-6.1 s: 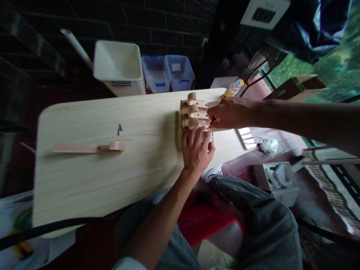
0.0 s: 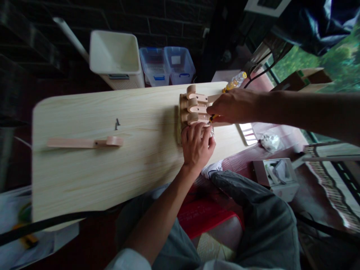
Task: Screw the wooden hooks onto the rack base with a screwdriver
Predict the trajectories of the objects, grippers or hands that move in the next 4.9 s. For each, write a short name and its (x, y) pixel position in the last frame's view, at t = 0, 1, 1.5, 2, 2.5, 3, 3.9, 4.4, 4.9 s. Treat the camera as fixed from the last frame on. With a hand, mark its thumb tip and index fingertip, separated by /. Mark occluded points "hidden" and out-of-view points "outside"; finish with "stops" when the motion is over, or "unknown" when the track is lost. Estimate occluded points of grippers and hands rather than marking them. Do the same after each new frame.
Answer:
yellow and black screwdriver: hidden hidden (217, 112) (233, 103) (253, 93) (244, 108) (236, 117) (232, 127) (219, 132)
left hand: (211, 138)/(213, 129) (210, 139)/(214, 129) (211, 139)/(214, 130) (210, 139)/(211, 137) (191, 126)/(186, 119) (196, 125)/(190, 115) (201, 132)/(201, 125) (209, 132)/(208, 131) (202, 129)/(201, 129)

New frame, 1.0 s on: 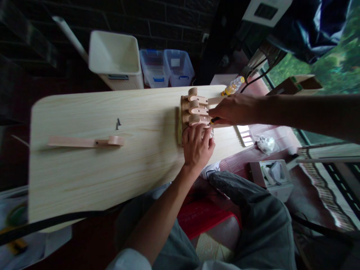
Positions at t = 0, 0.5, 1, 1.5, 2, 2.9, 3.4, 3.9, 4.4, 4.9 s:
yellow and black screwdriver: hidden (217, 113) (233, 106) (251, 97) (243, 111) (236, 118) (232, 128) (220, 132) (219, 134) (218, 139)
left hand: (211, 139)/(214, 130) (211, 140)/(214, 131) (210, 140)/(212, 138) (192, 127)/(188, 120) (197, 126)/(192, 116) (203, 133)/(203, 126) (211, 133)/(210, 131) (205, 130)/(203, 130) (203, 133)/(203, 133) (207, 136)/(207, 136)

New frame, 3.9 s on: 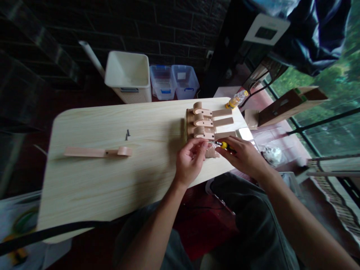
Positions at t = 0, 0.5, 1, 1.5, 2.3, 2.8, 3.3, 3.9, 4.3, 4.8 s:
yellow and black screwdriver: (224, 146) (224, 147) (224, 151) (242, 141) (234, 132) (231, 128) (221, 139) (229, 139) (235, 139) (235, 139)
left hand: (210, 144)/(208, 143) (208, 146)/(208, 146) (212, 150)/(211, 149) (200, 141)/(198, 137) (205, 141)/(199, 124) (204, 140)/(197, 126) (203, 138)/(197, 127) (207, 138)/(200, 125) (206, 136)/(199, 127) (205, 137)/(196, 127)
right hand: (217, 150)/(215, 146) (216, 151)/(214, 145) (214, 155)/(212, 148) (246, 136)/(237, 139) (247, 123)/(238, 128) (244, 125)/(234, 127) (226, 135)/(225, 136) (242, 121)/(233, 112) (236, 119)/(230, 110) (241, 117)/(232, 108)

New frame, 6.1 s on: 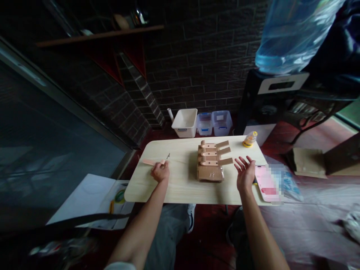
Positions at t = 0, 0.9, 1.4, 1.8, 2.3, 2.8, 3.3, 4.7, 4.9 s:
wooden hook: (154, 164) (227, 127) (232, 169) (222, 169) (219, 172) stops
left hand: (166, 157)/(161, 156) (234, 129)/(234, 132) (226, 179)/(226, 174) (209, 172)/(210, 164) (206, 174)/(206, 167) stops
right hand: (254, 161)/(246, 157) (262, 159)/(251, 157) (238, 162)/(236, 163) (232, 169)/(231, 167) (229, 170)/(228, 170) stops

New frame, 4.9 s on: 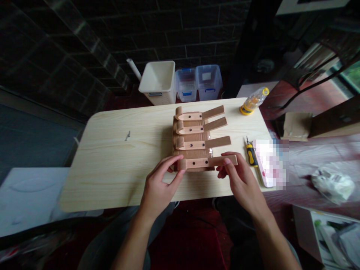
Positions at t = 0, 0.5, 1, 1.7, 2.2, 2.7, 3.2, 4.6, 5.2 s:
small dark screw: (127, 138) (127, 138) (127, 138) (127, 138) (127, 138) (127, 138) hidden (124, 120) (127, 128)
left hand: (181, 169)/(182, 157) (181, 169)/(181, 156) (181, 169)/(180, 156) (182, 170)/(180, 156) (147, 161)/(142, 149) (113, 108)/(119, 99) (125, 136)/(119, 135) (119, 121)/(121, 121) (126, 131)/(126, 132)
right hand: (226, 158)/(221, 157) (226, 158)/(220, 157) (224, 159)/(219, 157) (231, 155)/(224, 156) (245, 153)/(233, 153) (269, 148)/(242, 148) (278, 144)/(248, 144) (235, 160)/(237, 149) (234, 159)/(237, 148)

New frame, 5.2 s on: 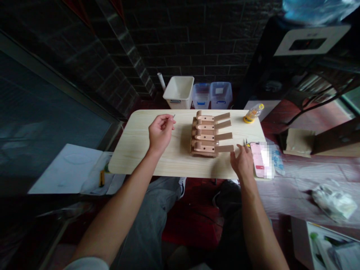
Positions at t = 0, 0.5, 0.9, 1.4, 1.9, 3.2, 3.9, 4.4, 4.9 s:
yellow and black screwdriver: (247, 146) (240, 147) (245, 145) (266, 138) hidden (231, 159) (241, 155) (226, 152) (223, 146)
small dark screw: (173, 116) (176, 116) (161, 119) (170, 136) (186, 154) (205, 158) (220, 150) (212, 149) (210, 143)
left hand: (174, 117)/(172, 119) (177, 118)/(174, 119) (159, 119)/(158, 120) (169, 138)/(168, 135) (183, 155)/(185, 152) (203, 159)/(202, 157) (192, 156)/(185, 141) (198, 156)/(193, 141) (198, 153)/(194, 141)
right hand: (233, 151)/(236, 144) (235, 153)/(235, 145) (246, 146)/(242, 141) (270, 139)/(258, 130) unknown

